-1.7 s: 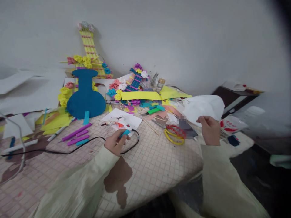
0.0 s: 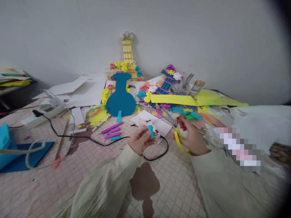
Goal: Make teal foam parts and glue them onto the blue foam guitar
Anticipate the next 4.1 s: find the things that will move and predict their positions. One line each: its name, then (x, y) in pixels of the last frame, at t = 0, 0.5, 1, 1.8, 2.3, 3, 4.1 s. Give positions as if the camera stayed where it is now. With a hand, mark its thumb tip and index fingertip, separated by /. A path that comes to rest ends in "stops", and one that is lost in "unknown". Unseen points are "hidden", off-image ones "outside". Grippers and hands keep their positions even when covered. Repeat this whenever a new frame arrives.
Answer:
small teal foam piece: (151, 131) (152, 134) (152, 136) (152, 137) (152, 135) (145, 136) (149, 139)
scissors with red and yellow handles: (178, 130) (173, 134) (173, 135) (173, 135) (175, 132) (173, 135) (169, 137)
left hand: (152, 132)/(151, 130) (154, 133)/(153, 127) (154, 135)/(153, 130) (154, 134)/(154, 137) (152, 134)/(154, 128) (146, 130)/(149, 129) (151, 133)/(152, 133)
right hand: (170, 133)/(175, 121) (171, 140)/(172, 127) (171, 139)/(171, 130) (171, 138)/(171, 130) (170, 138)/(172, 128) (170, 141)/(173, 132) (167, 144)/(168, 134)

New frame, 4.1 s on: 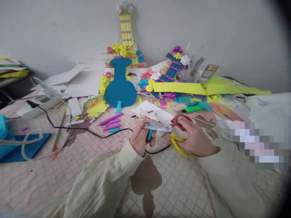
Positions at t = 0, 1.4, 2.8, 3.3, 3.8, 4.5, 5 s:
small teal foam piece: (150, 132) (150, 133) hidden hidden hidden hidden (154, 123)
scissors with red and yellow handles: (174, 130) (180, 127) hidden hidden hidden (248, 161) (248, 161)
white hot glue gun: (146, 118) (146, 118) (146, 118) (146, 118) (146, 118) (151, 119) (177, 101)
left hand: (152, 124)/(154, 125) (150, 127)/(155, 125) (109, 122)/(112, 116) (136, 128)/(136, 134) (154, 154)/(145, 158) (115, 109)/(114, 109) (122, 106)/(120, 103)

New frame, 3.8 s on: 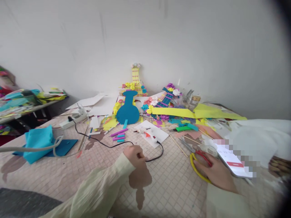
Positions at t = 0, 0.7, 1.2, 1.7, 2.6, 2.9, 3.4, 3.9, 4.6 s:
small teal foam piece: hidden hidden (146, 133) (146, 133) (132, 146) (120, 148) (116, 136) (117, 141) (119, 146)
white hot glue gun: (147, 135) (149, 135) (165, 121) (164, 126) (185, 121) (166, 127) (169, 164) (185, 166) (181, 158)
flat teal foam strip: (126, 124) (126, 124) (126, 123) (105, 120) (102, 126) stops
left hand: (147, 158)/(141, 161) (123, 125)/(123, 125) (128, 123)/(127, 121) (108, 120)/(106, 117) (136, 153)/(136, 145) (123, 154)/(124, 152) (114, 139)/(118, 134) (115, 141)/(117, 141) (116, 148)/(117, 144)

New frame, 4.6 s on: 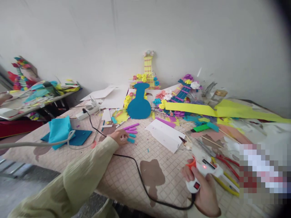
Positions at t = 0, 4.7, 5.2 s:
white hot glue gun: (201, 162) hidden (221, 197)
short purple foam piece: (133, 129) (133, 128) (158, 132)
left hand: (127, 142)/(129, 138) (134, 128)/(135, 124) (156, 132)/(157, 131)

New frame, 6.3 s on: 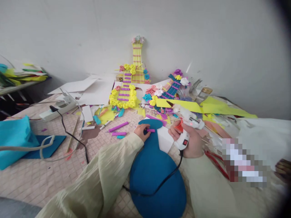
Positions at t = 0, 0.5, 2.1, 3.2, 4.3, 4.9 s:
white hot glue gun: (188, 121) (187, 130) (186, 134) hidden (185, 136) (178, 141)
right hand: (183, 125)/(180, 127) (182, 131)/(179, 133) (180, 131)/(176, 134) unknown

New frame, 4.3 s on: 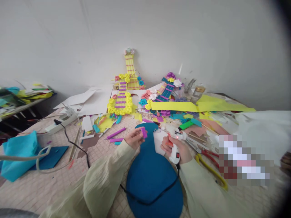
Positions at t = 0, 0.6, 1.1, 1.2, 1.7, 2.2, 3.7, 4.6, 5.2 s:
white hot glue gun: (174, 137) (169, 142) (167, 144) (167, 144) (167, 145) (168, 144) (166, 144) stops
short purple foam piece: (144, 133) (142, 136) (142, 137) (142, 138) (142, 139) (143, 139) (141, 137) (138, 134) (137, 133)
left hand: (143, 134)/(144, 128) (141, 138)/(141, 131) (141, 140)/(141, 134) (141, 140)/(141, 134) (142, 141)/(142, 135) (142, 142)/(143, 135) (141, 139)/(140, 133) (138, 136)/(136, 131) (137, 136)/(135, 130)
right hand: (169, 137)/(168, 143) (162, 146)/(161, 155) (160, 149)/(161, 156) (160, 149)/(162, 156) (160, 151)/(162, 159) (160, 150)/(164, 160) (159, 149)/(166, 160) stops

